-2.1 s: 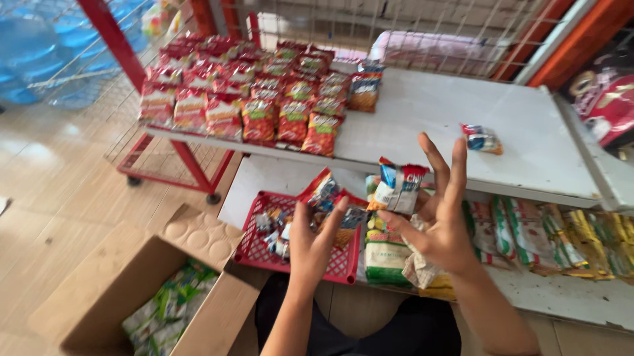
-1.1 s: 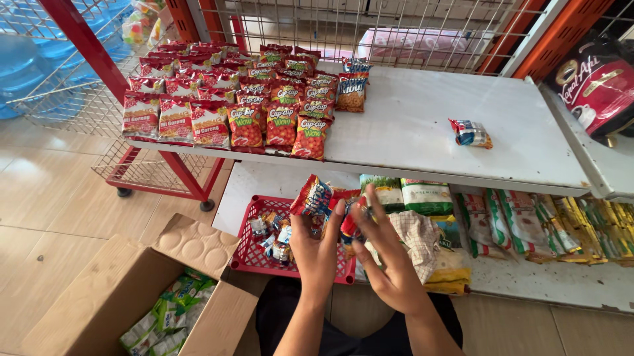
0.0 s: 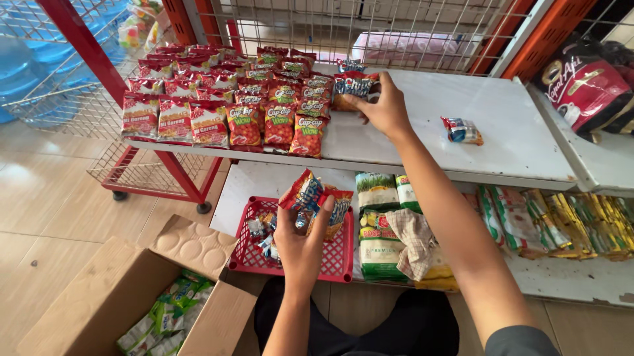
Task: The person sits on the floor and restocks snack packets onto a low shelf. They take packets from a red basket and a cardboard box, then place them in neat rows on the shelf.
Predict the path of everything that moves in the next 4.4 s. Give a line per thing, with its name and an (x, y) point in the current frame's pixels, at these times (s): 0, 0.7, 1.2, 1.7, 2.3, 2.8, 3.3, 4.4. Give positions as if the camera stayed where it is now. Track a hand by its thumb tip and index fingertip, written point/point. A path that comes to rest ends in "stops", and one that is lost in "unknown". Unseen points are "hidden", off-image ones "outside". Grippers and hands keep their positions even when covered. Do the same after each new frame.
blue and red Chips packet: (337, 210) (342, 209) (349, 211) (350, 211) (349, 217) (355, 216) (370, 211) (354, 96)
blue and red Chips packet: (303, 193) (316, 191) (323, 194) (323, 192) (318, 195) (323, 194) (338, 187) (296, 197)
left hand: (328, 205)/(312, 189) (337, 203)/(322, 188) (344, 205)/(328, 188) (344, 204)/(330, 188) (341, 206)/(329, 200) (341, 207)/(331, 193) (350, 202)/(350, 195) (303, 211)/(299, 205)
right hand: (348, 98)/(368, 86) (354, 103)/(364, 96) (354, 103)/(368, 88) (353, 106)/(371, 89) (371, 85)/(384, 72) (350, 230)/(355, 192) (377, 221)/(385, 198) (351, 113)/(366, 101)

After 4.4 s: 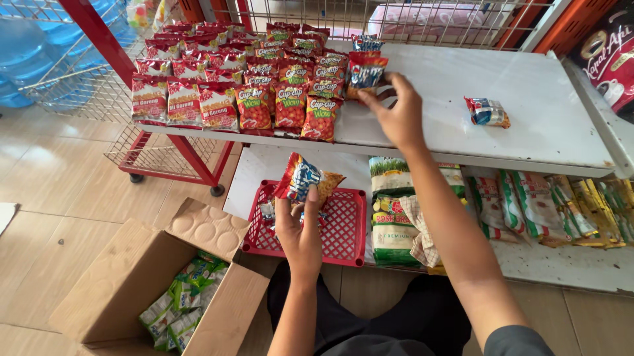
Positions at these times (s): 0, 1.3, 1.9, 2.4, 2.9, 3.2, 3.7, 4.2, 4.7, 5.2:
blue and red Chips packet: (366, 74) (360, 88) (356, 94) (357, 86) stops
blue and red Chips packet: (305, 181) (312, 178) (311, 182) (339, 182) (407, 129) (436, 121) (442, 116) (398, 96) (359, 102) (352, 97)
left hand: (312, 196)/(308, 190) (322, 191)/(318, 183) (323, 192)/(319, 183) (348, 193)/(322, 167) (378, 155)/(361, 133) (402, 144)/(365, 126) (400, 136)/(367, 121) (389, 144)/(363, 127) (364, 163)/(358, 141) (360, 163)/(356, 140)
right hand: (362, 93)/(378, 79) (369, 89)/(387, 74) (366, 94)/(379, 79) (386, 106)/(381, 104) (409, 142)/(415, 115) (433, 136)/(444, 109) (437, 132)/(450, 107) (394, 112)/(407, 96) (363, 118)/(379, 98) (355, 114)/(374, 91)

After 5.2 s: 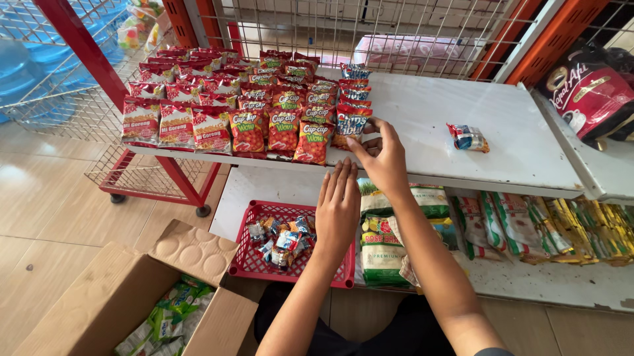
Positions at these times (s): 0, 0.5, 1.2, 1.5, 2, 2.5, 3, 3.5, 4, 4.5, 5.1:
blue and red Chips packet: (468, 137) (468, 137) (395, 178) (369, 195) (363, 192) (351, 144) stops
left hand: (354, 187)/(351, 165) (352, 186)/(355, 167) (356, 193)/(356, 172) (333, 204)/(353, 197) (349, 211)/(346, 204) (337, 210)/(338, 195) (328, 210)/(328, 195) (322, 211)/(323, 198) (279, 268)/(276, 263) (298, 287)/(288, 273) (281, 282)/(271, 271)
right hand: (349, 140)/(366, 119) (405, 143)/(420, 126) (415, 181)/(396, 177) (391, 186)/(374, 189) (369, 210)/(375, 182) (353, 157)/(370, 133) (349, 166)/(388, 128) (344, 168)/(394, 129) (346, 237)/(368, 215) (319, 284)/(318, 260) (311, 261)/(283, 245)

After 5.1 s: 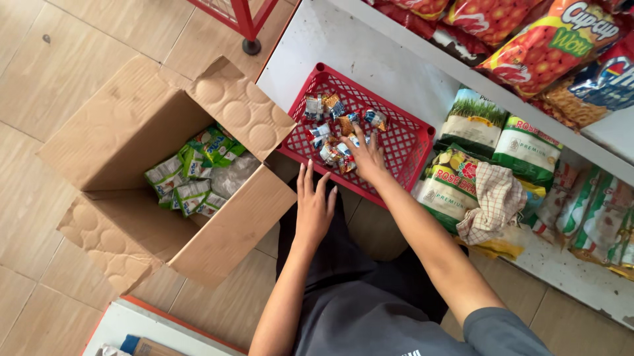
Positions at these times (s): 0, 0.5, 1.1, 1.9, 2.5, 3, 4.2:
bunch of Chips packets: (349, 148) (364, 162) (436, 173) outside outside stops
left hand: (335, 190)/(329, 172) (338, 164)/(336, 128) (367, 162)/(357, 134) outside outside outside outside
right hand: (364, 165)/(340, 136) (376, 176)/(362, 148) (438, 187)/(447, 159) outside outside outside outside

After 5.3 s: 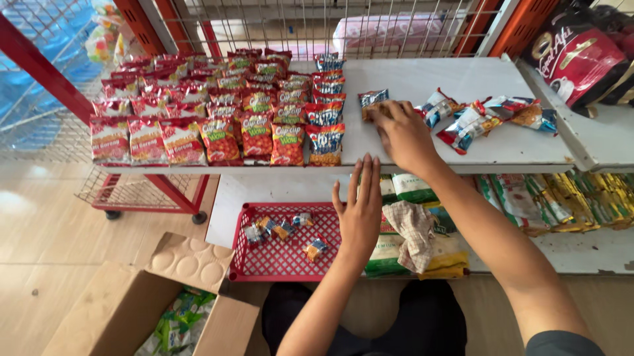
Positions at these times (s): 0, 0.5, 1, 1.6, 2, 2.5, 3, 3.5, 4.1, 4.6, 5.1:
blue and red Chips packet: (373, 103) (362, 69) (358, 67) (357, 68) (364, 71) (364, 71) (364, 71) (364, 71) (364, 71) hidden hidden
blue and red Chips packet: (436, 107) (436, 107) (436, 107) (436, 107) (425, 115) (409, 126) (405, 154) (426, 162) (383, 69) (365, 72) (362, 75)
left hand: (370, 188)/(372, 159) (374, 189)/(375, 160) (374, 188)/(376, 160) (373, 188)/(374, 160) (372, 190)/(377, 161) (374, 189)/(376, 161) (378, 184)/(375, 161) (414, 181)/(400, 162) (398, 152)/(384, 123) stops
right hand: (382, 130)/(371, 110) (373, 102)/(361, 77) (373, 100)/(360, 75) (374, 93)/(363, 67) (404, 109)/(418, 84) (426, 129)/(423, 100) (418, 158)/(421, 125) (440, 173)/(451, 123) (387, 71)/(402, 63) (369, 75)/(385, 67) (365, 78)/(382, 65)

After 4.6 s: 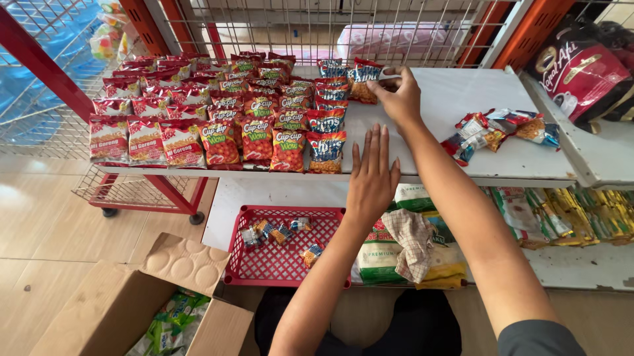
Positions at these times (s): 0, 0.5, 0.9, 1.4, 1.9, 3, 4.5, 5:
blue and red Chips packet: (469, 137) (469, 137) (469, 137) (470, 138) (471, 139) (417, 193) (364, 89) (363, 89)
left hand: (395, 162)/(382, 130) (397, 162)/(384, 130) (396, 161)/(384, 131) (392, 161)/(386, 132) (409, 167)/(394, 136) (422, 175)/(424, 165) (391, 177)/(386, 155) (391, 177)/(386, 155)
right hand: (370, 83)/(385, 75) (366, 86)/(383, 73) (368, 83)/(387, 72) (438, 98)/(447, 88) (469, 138)/(480, 119) (435, 203)/(431, 178) (366, 97)/(374, 94) (367, 97)/(372, 95)

